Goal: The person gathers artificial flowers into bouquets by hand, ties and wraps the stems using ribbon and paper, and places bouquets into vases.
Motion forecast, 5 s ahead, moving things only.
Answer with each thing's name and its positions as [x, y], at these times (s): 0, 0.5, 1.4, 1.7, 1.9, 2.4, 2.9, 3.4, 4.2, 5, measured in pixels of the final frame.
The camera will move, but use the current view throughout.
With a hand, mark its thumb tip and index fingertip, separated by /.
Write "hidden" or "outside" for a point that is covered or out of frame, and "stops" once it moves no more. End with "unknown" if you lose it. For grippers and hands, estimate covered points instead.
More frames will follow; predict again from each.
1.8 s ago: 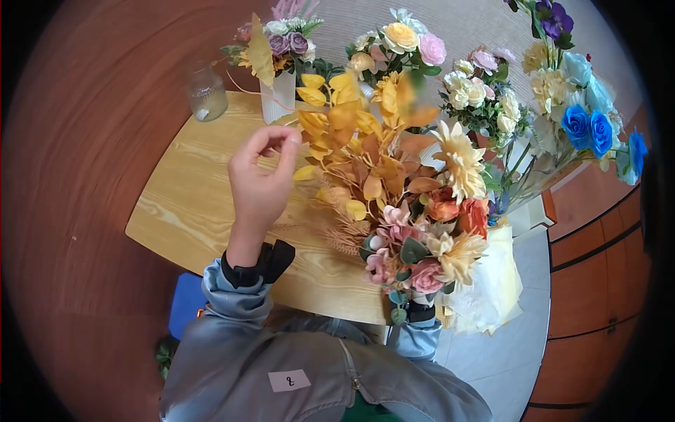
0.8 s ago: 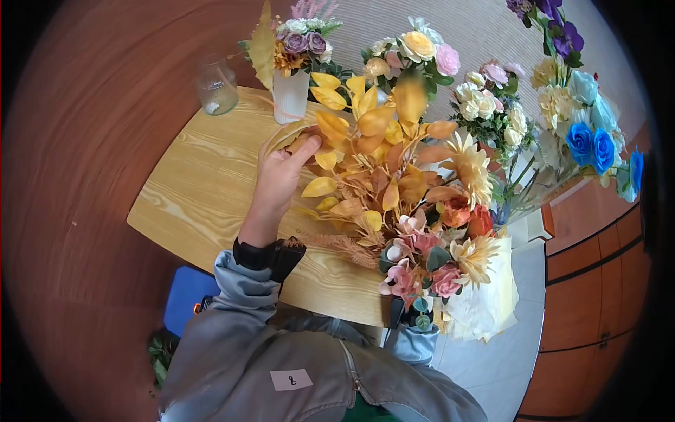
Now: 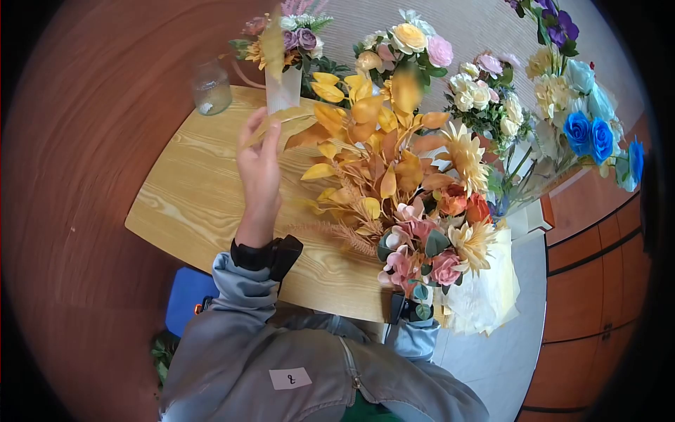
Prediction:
large bouquet with yellow leaves and cream dahlias: [399, 192] [398, 192] [399, 194] [398, 198] [397, 197] [397, 201] [408, 201] [400, 181] [422, 160] [422, 160]
left hand: [274, 123]/[277, 122] [304, 143]/[292, 136] [352, 171]/[339, 163] [354, 162]/[350, 154] [359, 182]/[356, 170] [347, 195]/[346, 177] [341, 173]/[343, 165] [318, 149]/[315, 131] [396, 222]/[395, 196] [395, 229]/[395, 214]
right hand: [439, 246]/[397, 221] [442, 230]/[396, 216] [429, 236]/[399, 227] [423, 235]/[400, 228] [419, 236]/[400, 233] [432, 237]/[395, 224] [438, 235]/[404, 226] [424, 238]/[399, 229] [415, 222]/[395, 219] [407, 224]/[390, 226]

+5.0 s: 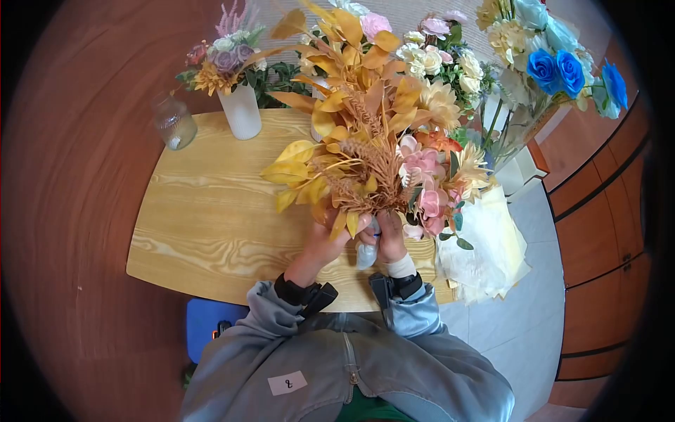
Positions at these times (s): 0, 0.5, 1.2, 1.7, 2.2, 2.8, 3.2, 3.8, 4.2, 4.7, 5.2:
large bouquet with yellow leaves and cream dahlias: [380, 142] [378, 146] [388, 150] [389, 139] [382, 139] [310, 171] [323, 154] [278, 164] [269, 171] [261, 181] [281, 179]
left hand: [366, 218]/[364, 203] [355, 220]/[354, 202] [365, 234]/[366, 200] [370, 234]/[372, 212] [364, 222]/[355, 197] [302, 252]/[298, 236] [297, 235]/[291, 219] [284, 249]/[303, 224] [273, 241]/[291, 225] [307, 247]/[312, 241] [319, 217]/[316, 217]
right hand: [381, 210]/[365, 215] [377, 217]/[366, 211] [389, 238]/[382, 224] [390, 215]/[379, 199] [362, 210]/[356, 198] [376, 226]/[362, 210] [378, 226]/[355, 202] [327, 235]/[310, 213] [304, 242]/[291, 226] [301, 243]/[289, 228] [321, 227]/[314, 219]

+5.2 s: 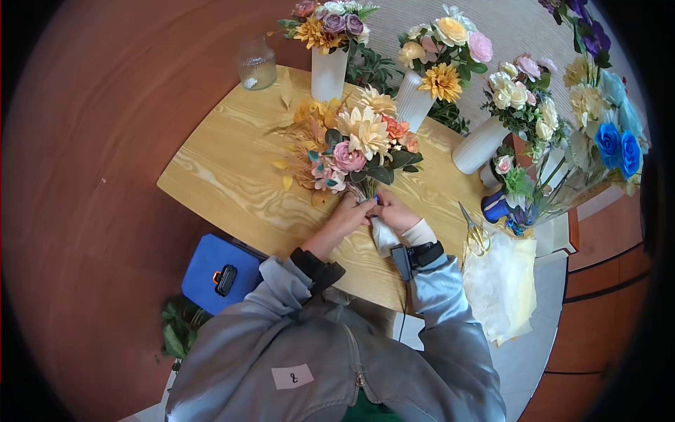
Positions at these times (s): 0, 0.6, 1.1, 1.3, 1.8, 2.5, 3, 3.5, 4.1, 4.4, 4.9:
large bouquet with yellow leaves and cream dahlias: [348, 150] [352, 150] [364, 129] stops
clear glass vase: [256, 64] [256, 64] [256, 64] [256, 64] [256, 64] [256, 62] [249, 69] [234, 96] [239, 120] [241, 130] [241, 130]
left hand: [374, 197]/[369, 197] [365, 205]/[363, 196] [270, 130]/[282, 125] [230, 86]/[237, 84] [228, 64]/[223, 63] [250, 52]/[233, 46] [247, 58]/[230, 52] [232, 86]/[213, 78] [241, 118]/[214, 102] [229, 108]/[207, 96] [356, 214]/[347, 221]
right hand: [369, 209]/[365, 198] [384, 196]/[390, 183] [254, 119]/[251, 95] [222, 65]/[225, 48] [243, 57]/[249, 46] [257, 52]/[268, 38] [251, 57]/[261, 48] [236, 81]/[244, 70] [248, 112]/[253, 96] [249, 111]/[249, 89] [409, 166]/[403, 165]

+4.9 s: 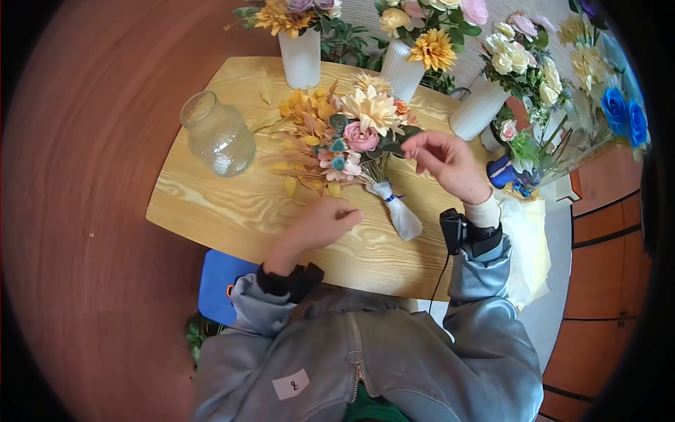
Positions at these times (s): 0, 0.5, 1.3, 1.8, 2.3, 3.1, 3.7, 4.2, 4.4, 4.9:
large bouquet with yellow leaves and cream dahlias: [350, 137] [345, 136] [290, 99] [175, 34] [155, 8] [178, 59] [179, 65] [191, 84] stops
clear glass vase: [218, 135] [218, 135] [218, 135] [218, 135] [218, 135] [218, 135] [218, 135] [218, 135] [218, 135] [221, 160]
left hand: [361, 214]/[351, 222] [368, 179]/[365, 188] [325, 189]/[323, 177] [201, 107]/[191, 89] [158, 56]/[155, 45] [191, 110]/[176, 90] [183, 113]/[185, 103] [174, 154]/[181, 145] [172, 152]/[174, 140] [212, 148]/[202, 130]
right hand: [412, 157]/[404, 155] [374, 197]/[375, 194] [333, 192]/[320, 175] [203, 122]/[201, 112] [162, 72]/[168, 69] [200, 122]/[200, 94] [200, 124]/[198, 107] [230, 119]/[229, 106] [230, 126]/[229, 109] [224, 139]/[223, 121]

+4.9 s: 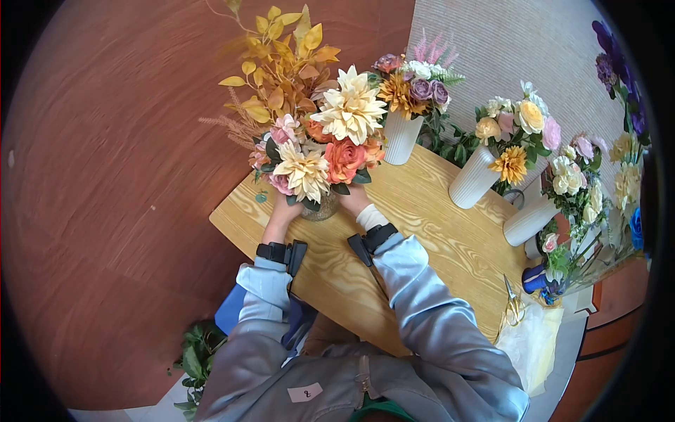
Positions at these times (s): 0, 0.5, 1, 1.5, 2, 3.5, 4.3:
large bouquet with yellow leaves and cream dahlias: [308, 121] [310, 112] [320, 88] [319, 84] [320, 83] [322, 75] [322, 75]
clear glass vase: [319, 205] [318, 192] [325, 156] [324, 144] [329, 144] [331, 128] [331, 128]
left hand: [307, 189]/[304, 169] [305, 180]/[303, 161] [315, 148]/[313, 136] [327, 133]/[325, 124] [329, 131]/[323, 122] [372, 132]/[364, 123] [416, 117]/[416, 108]
right hand: [323, 186]/[325, 169] [326, 181]/[333, 160] [329, 150]/[344, 133] [329, 141]/[344, 123] [349, 150]/[360, 133] [415, 138]/[429, 128] [416, 125]/[425, 112]

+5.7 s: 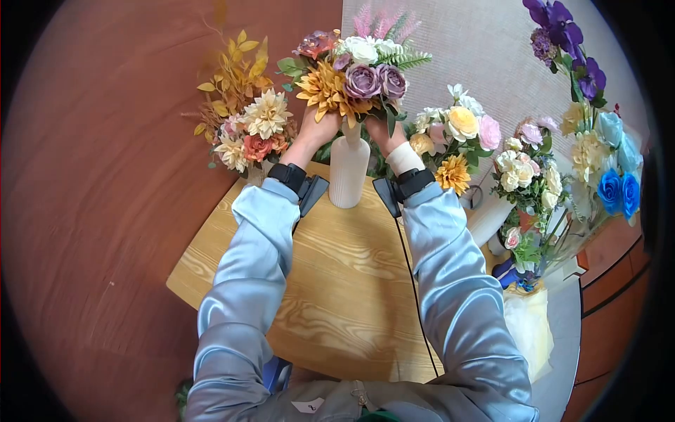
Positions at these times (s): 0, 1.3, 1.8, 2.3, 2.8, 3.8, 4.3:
small bouquet with purple roses and an orange flower: [353, 76] [383, 256] [373, 261] [395, 263] [399, 268] [413, 269] [415, 272]
left hand: [343, 106]/[343, 98] [387, 277]/[384, 271] [371, 303]/[368, 294] [376, 312]/[378, 307] [382, 304]/[382, 307] [393, 298]/[390, 301] [400, 305]/[401, 306]
right hand: [361, 120]/[364, 105] [390, 281]/[389, 278] [388, 307]/[385, 303] [390, 308]/[393, 300] [393, 311]/[397, 301] [426, 323]/[425, 319] [403, 315]/[405, 311]

